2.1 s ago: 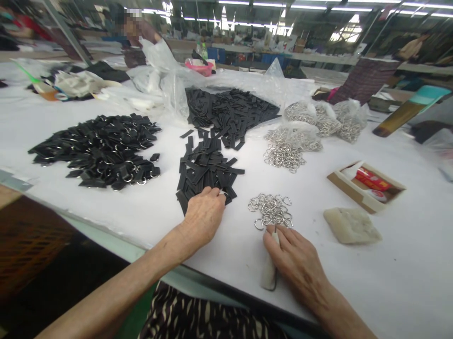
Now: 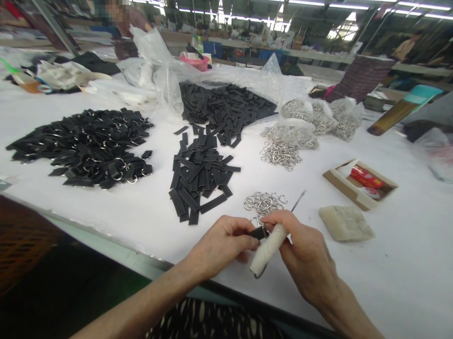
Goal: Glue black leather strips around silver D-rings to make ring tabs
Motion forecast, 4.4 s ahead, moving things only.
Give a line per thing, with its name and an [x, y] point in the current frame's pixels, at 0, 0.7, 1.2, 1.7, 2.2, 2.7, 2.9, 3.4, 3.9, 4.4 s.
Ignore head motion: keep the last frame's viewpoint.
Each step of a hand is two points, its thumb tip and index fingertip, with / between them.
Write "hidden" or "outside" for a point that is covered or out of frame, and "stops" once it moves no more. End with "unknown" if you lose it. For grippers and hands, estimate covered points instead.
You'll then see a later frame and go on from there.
white-wrapped needle glue applicator: [271, 245] [290, 242] [267, 268] [271, 255] [269, 245] [267, 240] [267, 238] [268, 235] stops
black leather strip: [256, 234] [250, 236] [250, 229] [249, 221] [251, 222] [248, 222] stops
silver D-ring: [265, 230] [251, 232] [251, 226] [254, 229] hidden hidden hidden hidden hidden hidden
left hand: [258, 244]/[262, 249] [255, 235]/[257, 217] [255, 230]/[259, 221] [258, 223]/[253, 225] [257, 229]/[262, 224] [255, 226]/[263, 223] [255, 226]/[262, 224] [254, 227]/[262, 225] [256, 224]/[261, 229] [259, 224]/[260, 226]
right hand: [279, 231]/[265, 227] [287, 231]/[277, 227] [265, 244]/[253, 253] [263, 236]/[262, 234] [259, 231]/[263, 233] [257, 226]/[260, 224] [255, 225]/[259, 223] [257, 230]/[261, 225] [255, 227]/[260, 223] [256, 231]/[259, 223]

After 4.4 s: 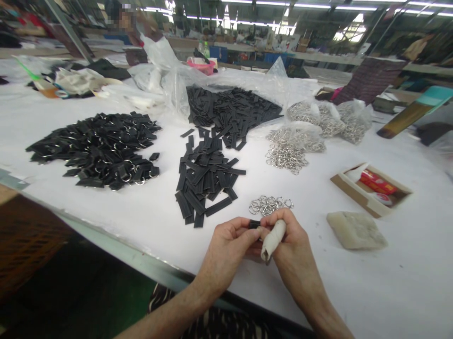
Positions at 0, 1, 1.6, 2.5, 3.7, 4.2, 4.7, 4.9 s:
white-wrapped needle glue applicator: [274, 238] [420, 260] outside outside [352, 228] [403, 256] [362, 270] [348, 272]
black leather strip: [254, 224] [258, 231] [274, 235] [282, 239] [281, 246] [273, 243] [257, 236] [239, 229]
silver D-ring: hidden [265, 227] [274, 229] [287, 233] [287, 240] [274, 233] [261, 227] hidden
left hand: [266, 229]/[267, 231] [266, 230]/[267, 238] [290, 236]/[286, 243] [294, 241]/[295, 246] [293, 247]/[293, 259] [285, 242]/[281, 253] [265, 235]/[262, 244] [246, 230]/[245, 234]
right hand: [263, 236]/[266, 228] [350, 224]/[353, 233] [397, 218]/[397, 237] [386, 234]/[390, 249] [311, 223]/[316, 235] [334, 234]/[341, 226] [312, 246]/[316, 235] [307, 248]/[308, 241]

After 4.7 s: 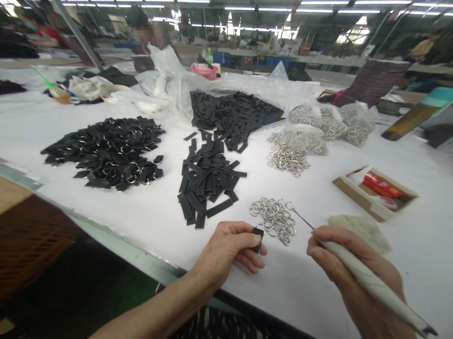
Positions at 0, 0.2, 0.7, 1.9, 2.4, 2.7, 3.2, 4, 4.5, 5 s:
white-wrapped needle glue applicator: [361, 273] [348, 276] [341, 276] [324, 265] [312, 252] [301, 247] [307, 245] [309, 248] [281, 275] [290, 279]
black leather strip: [257, 238] [240, 231] [140, 163] [170, 160] stops
black leather strip: [219, 207] [219, 207] [219, 207] [239, 226] [253, 236] [253, 241] [258, 232] [267, 233] [260, 233] [262, 235]
silver D-ring: hidden hidden hidden [288, 240] [277, 235] [268, 232] [266, 230] [265, 234] [259, 227] [262, 233]
left hand: [265, 237]/[262, 246] [246, 231]/[245, 236] [156, 167]/[147, 155] [243, 223]/[241, 226] [254, 231]/[253, 231] [257, 237]/[254, 236] [253, 236]/[262, 240] [262, 236]/[265, 214] [261, 228]/[264, 224] [261, 229]/[259, 232]
right hand: [310, 248]/[316, 238] [306, 251]/[307, 244] [311, 247]/[312, 233] [300, 241]/[303, 237] [284, 232]/[289, 229] [277, 227]/[281, 226] [279, 225]/[286, 227] [288, 230]/[289, 232] [275, 258]/[259, 261] [275, 254]/[264, 248]

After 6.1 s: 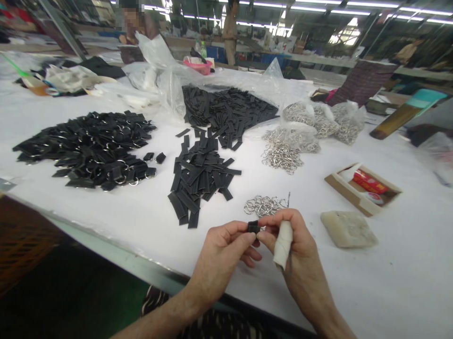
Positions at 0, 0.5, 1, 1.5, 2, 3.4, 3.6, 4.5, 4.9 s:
white-wrapped needle glue applicator: [284, 242] [284, 241] [283, 238] [279, 237] [279, 237] [443, 285] outside [432, 252] [408, 260]
black leather strip: [253, 229] [255, 229] [255, 227] [252, 227] [254, 226] [265, 232] [270, 231] [286, 239] [281, 239]
silver D-ring: hidden hidden hidden hidden hidden [265, 245] [271, 243] [281, 240] [286, 239]
left hand: [256, 234]/[263, 238] [257, 233]/[261, 238] [261, 233]/[271, 233] [260, 232]/[263, 235] [264, 232]/[265, 235] [271, 230]/[268, 241] [281, 231]/[277, 242] [297, 240]/[294, 254] [287, 240]/[291, 254]
right hand: [263, 229]/[269, 226] [263, 232]/[270, 229] [262, 228]/[270, 225] [261, 225]/[268, 227] [262, 227]/[270, 226] [382, 246]/[366, 238] [405, 237]/[404, 252] [380, 224]/[385, 241] [348, 233]/[352, 251]

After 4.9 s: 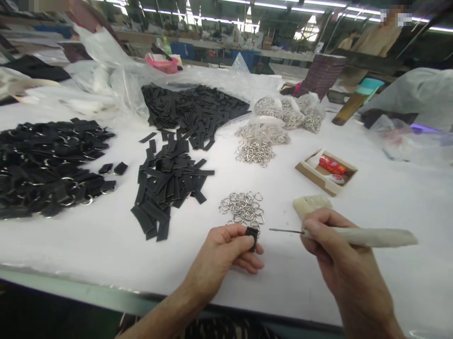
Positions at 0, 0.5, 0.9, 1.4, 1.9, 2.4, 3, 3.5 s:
white-wrapped needle glue applicator: [354, 236] [317, 225] [309, 222] [331, 226] [318, 252] [261, 252] [262, 260] [260, 250]
black leather strip: [251, 237] [249, 237] [249, 242] [244, 243] [209, 239] [62, 193] hidden hidden
silver D-ring: [256, 235] [255, 234] [253, 236] [232, 244] [209, 253] hidden hidden hidden
left hand: [257, 237]/[262, 250] [256, 240]/[259, 248] [257, 242]/[259, 257] [251, 241]/[251, 257] [213, 235]/[216, 248] [59, 189]/[54, 186] [124, 236]/[152, 223] [154, 229]/[156, 236]
right hand: [307, 221]/[312, 236] [277, 218]/[286, 234] [272, 217]/[281, 233] [290, 214]/[294, 221] [273, 232]/[275, 223] [254, 243]/[250, 234] [271, 249]/[253, 239] [266, 243]/[253, 234]

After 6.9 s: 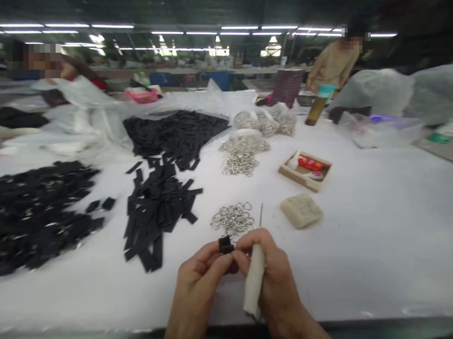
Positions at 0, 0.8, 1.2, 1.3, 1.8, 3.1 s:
white-wrapped needle glue applicator: [255, 276] [235, 269] [237, 269] [238, 269] [240, 269] [237, 259]
black leather strip: [226, 246] [208, 255] [209, 256] [209, 256] [211, 257] [213, 249]
left hand: [228, 258]/[230, 246] [218, 262]/[227, 260] unknown
right hand: [238, 252]/[238, 253] [219, 258]/[225, 254] unknown

